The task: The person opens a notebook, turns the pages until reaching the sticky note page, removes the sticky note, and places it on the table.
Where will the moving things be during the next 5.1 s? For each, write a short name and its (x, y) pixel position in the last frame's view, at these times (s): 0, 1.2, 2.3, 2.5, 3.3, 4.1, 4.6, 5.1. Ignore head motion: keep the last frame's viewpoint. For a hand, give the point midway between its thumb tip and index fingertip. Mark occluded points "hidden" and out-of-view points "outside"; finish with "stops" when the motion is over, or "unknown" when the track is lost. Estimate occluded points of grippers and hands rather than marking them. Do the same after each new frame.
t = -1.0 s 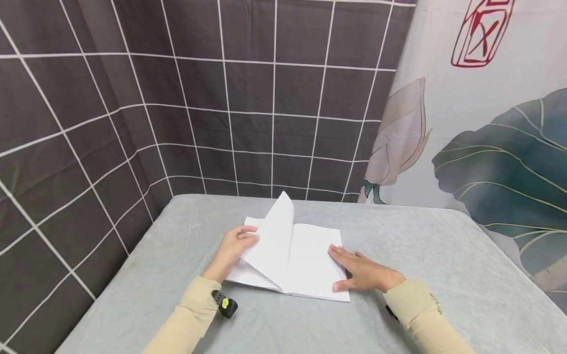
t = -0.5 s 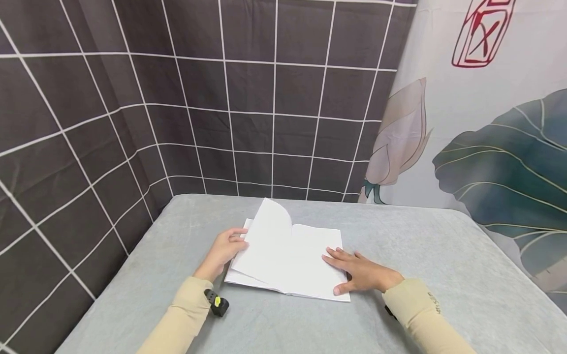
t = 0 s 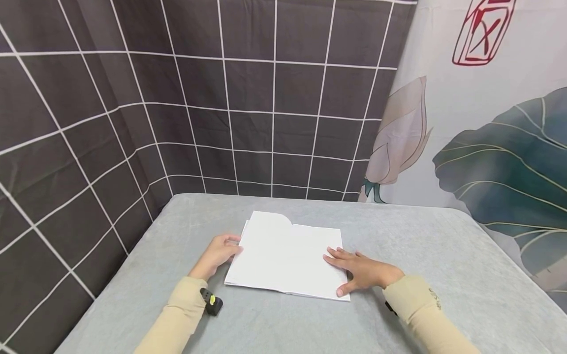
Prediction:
left hand: (243, 246) (240, 255) (240, 254) (240, 254) (241, 245) (304, 271) (316, 285) (315, 283)

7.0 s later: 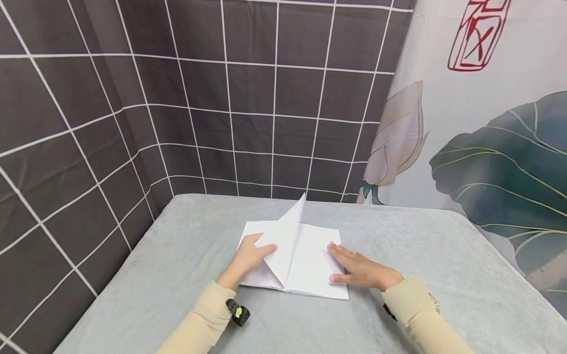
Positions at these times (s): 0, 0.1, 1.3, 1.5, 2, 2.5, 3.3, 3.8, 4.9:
left hand: (278, 245) (274, 243) (243, 243) (242, 245) (242, 249) (242, 250) (242, 250) (242, 249) (296, 264)
right hand: (334, 263) (334, 264) (332, 276) (334, 278) (335, 279) (335, 279) (332, 275) unknown

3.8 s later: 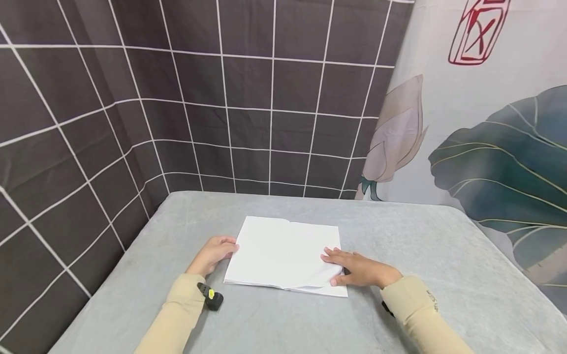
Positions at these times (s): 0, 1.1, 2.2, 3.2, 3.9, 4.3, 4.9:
left hand: (240, 248) (295, 262) (315, 281) (313, 274) (303, 271) (291, 261) (271, 238)

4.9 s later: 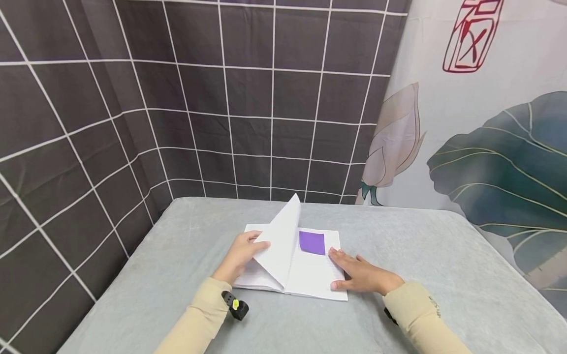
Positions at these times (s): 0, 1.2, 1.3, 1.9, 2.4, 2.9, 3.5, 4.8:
left hand: (271, 242) (243, 250) (243, 252) (242, 256) stops

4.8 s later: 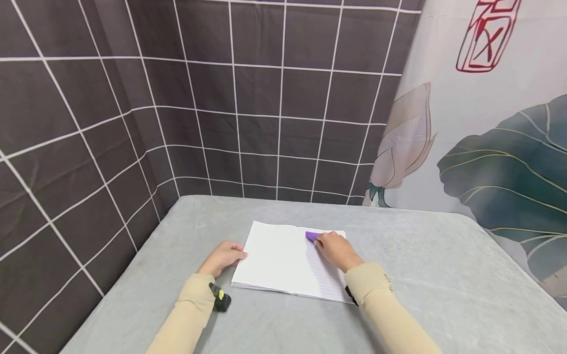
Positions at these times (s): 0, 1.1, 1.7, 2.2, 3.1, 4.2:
purple sticky note: (313, 237) (326, 230) (336, 228) (347, 227) (359, 228) (365, 237)
right hand: (322, 247) (338, 231) (350, 229) (361, 227) (370, 228) (372, 251)

